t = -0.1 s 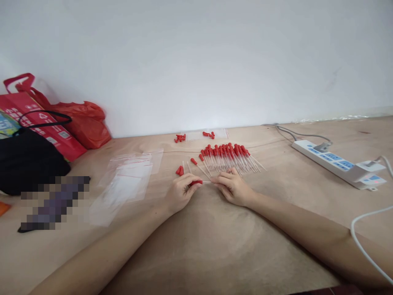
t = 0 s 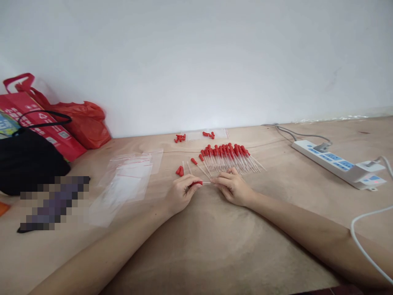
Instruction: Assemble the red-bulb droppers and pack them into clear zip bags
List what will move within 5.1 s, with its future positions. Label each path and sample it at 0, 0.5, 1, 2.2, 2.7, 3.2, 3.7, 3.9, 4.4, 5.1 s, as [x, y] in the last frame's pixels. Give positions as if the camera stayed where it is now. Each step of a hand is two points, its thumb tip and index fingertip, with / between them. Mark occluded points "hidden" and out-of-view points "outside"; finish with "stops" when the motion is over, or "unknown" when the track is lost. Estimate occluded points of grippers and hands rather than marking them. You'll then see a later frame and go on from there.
red rubber bulb: [198, 183] [197, 188] [197, 188] [197, 158] stops
red rubber bulb: [178, 171] [178, 171] [178, 171] [175, 169] [172, 170] [192, 173] [195, 178] [196, 179] [197, 185] [197, 192]
clear glass dropper tube: [189, 167] [189, 167] [189, 167] [189, 167] [199, 169] [212, 171] [207, 180] [207, 179] [207, 184] [208, 191]
left hand: [200, 183]/[202, 185] [202, 189]/[203, 190] [202, 188]/[203, 189] [180, 169]/[180, 169] [177, 169]/[177, 165] [189, 174]/[194, 173] [198, 180]/[199, 179] [198, 180]/[202, 179] [200, 186]/[202, 187] [204, 192]/[204, 194]
right hand: [218, 185]/[209, 184] [220, 186]/[212, 189] [211, 188]/[208, 190] [190, 167]/[194, 166] [194, 166]/[197, 166] [220, 177]/[213, 174] [214, 182]/[209, 181] [215, 182]/[209, 180] [214, 185]/[208, 185] [212, 190]/[209, 193]

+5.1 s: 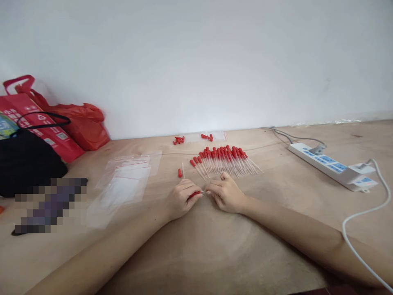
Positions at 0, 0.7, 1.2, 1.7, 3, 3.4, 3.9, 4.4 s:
red rubber bulb: [195, 193] [201, 170] [204, 158] hidden hidden hidden hidden hidden
clear glass dropper tube: [206, 193] [210, 165] hidden hidden hidden hidden hidden hidden
red rubber bulb: [180, 173] [180, 173] [179, 172] [174, 173] [197, 185] stops
clear glass dropper tube: [183, 170] [183, 170] [183, 170] [181, 171] [208, 184] [210, 186] [209, 183] [209, 186]
left hand: [202, 194]/[202, 196] [186, 177]/[183, 168] [181, 175]/[178, 171] [177, 174]/[179, 174] [198, 187]/[200, 187] stops
right hand: [210, 192]/[207, 194] [212, 170]/[209, 167] [203, 162]/[204, 160] [184, 171]/[188, 170] [219, 185]/[212, 185] [218, 186]/[210, 186] [218, 185]/[211, 185] [217, 187]/[210, 188]

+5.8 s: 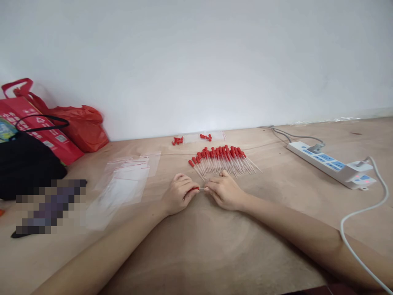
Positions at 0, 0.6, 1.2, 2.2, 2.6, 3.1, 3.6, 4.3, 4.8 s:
red rubber bulb: [196, 188] [212, 153] hidden hidden hidden hidden hidden hidden hidden
clear zip bag: [101, 211] [101, 211] [101, 211] [167, 185] [188, 195] [185, 198] [183, 198] [189, 201] [188, 201]
left hand: [198, 190]/[199, 192] [187, 182]/[179, 171] [178, 183]/[172, 172] [170, 194]/[177, 184] [199, 208]/[201, 192] [197, 206]/[198, 188] [197, 208]/[198, 186] [188, 209]/[194, 190] [188, 209]/[192, 189]
right hand: [207, 191]/[208, 194] [213, 158]/[213, 155] [216, 176]/[216, 177] [220, 183]/[220, 184] [214, 196]/[212, 196] [215, 216]/[205, 206] [213, 234]/[196, 210] [227, 150]/[227, 150] [228, 143]/[229, 145]

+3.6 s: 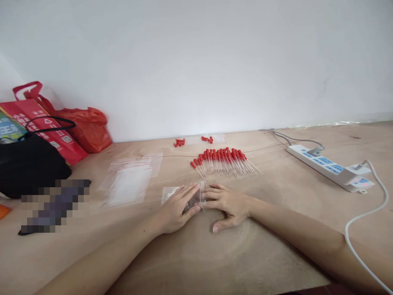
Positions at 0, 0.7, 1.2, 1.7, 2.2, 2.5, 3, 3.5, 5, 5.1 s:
clear zip bag: [185, 197] [191, 201] [191, 201] [194, 200] [198, 197] [197, 198] [198, 200] [201, 198] stops
red-bulb dropper: hidden hidden [233, 161] [231, 177] [212, 185] [202, 194] [198, 199] [201, 200] stops
red-bulb dropper: hidden hidden hidden hidden hidden hidden hidden [237, 160] [201, 194] [201, 195]
left hand: [199, 208]/[200, 186] [190, 209]/[196, 190] [190, 209]/[194, 189] [186, 210]/[192, 189] [192, 210]/[195, 187] [195, 210]/[199, 193] [187, 206]/[194, 193] [183, 207]/[196, 197] [186, 210]/[197, 191] [186, 210]/[197, 193]
right hand: [215, 234]/[198, 211] [228, 152]/[228, 152] [229, 145]/[230, 147] [239, 159]/[241, 163] [223, 178]/[227, 178] [214, 195]/[216, 190] [212, 198]/[210, 199] [232, 153]/[230, 153] [216, 190]/[213, 191] [219, 184]/[216, 186]

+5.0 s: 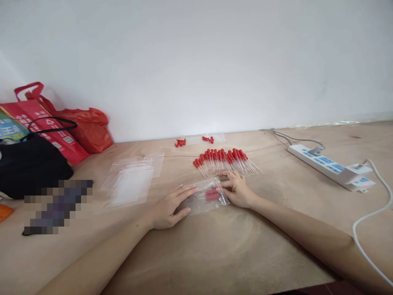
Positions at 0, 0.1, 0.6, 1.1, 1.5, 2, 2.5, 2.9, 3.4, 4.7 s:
red-bulb dropper: hidden hidden [233, 161] [238, 165] [221, 177] [204, 192] [203, 192] [203, 192] [203, 192] hidden
red-bulb dropper: hidden hidden hidden hidden hidden hidden hidden [238, 161] [233, 172] [203, 191]
right hand: [219, 190]/[216, 191] [221, 184]/[218, 186] [222, 148]/[223, 151] [247, 149]/[246, 153] [230, 170]/[231, 173] [220, 183]/[216, 186] [229, 152]/[228, 151] [233, 149]/[232, 148] [242, 162]/[244, 165] [212, 184]/[211, 187]

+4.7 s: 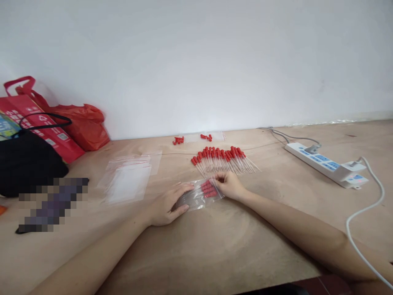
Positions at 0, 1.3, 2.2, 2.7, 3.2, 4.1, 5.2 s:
clear zip bag: [200, 194] [203, 192] [203, 192] [202, 192] [202, 192] [199, 211] [171, 170]
red-bulb dropper: hidden [235, 171] [219, 180] [204, 192] [203, 192] hidden hidden
left hand: [187, 207]/[196, 190] [187, 207]/[198, 196] [188, 207]/[200, 191] [188, 207]/[201, 194] [187, 207]/[201, 197] [198, 218]/[214, 205] [138, 175]/[120, 176]
right hand: [209, 182]/[209, 184] [235, 160]/[239, 154] [226, 174]/[227, 171] [214, 190]/[216, 191] [214, 188]/[215, 191] [217, 190]/[207, 186] [221, 187]/[217, 185]

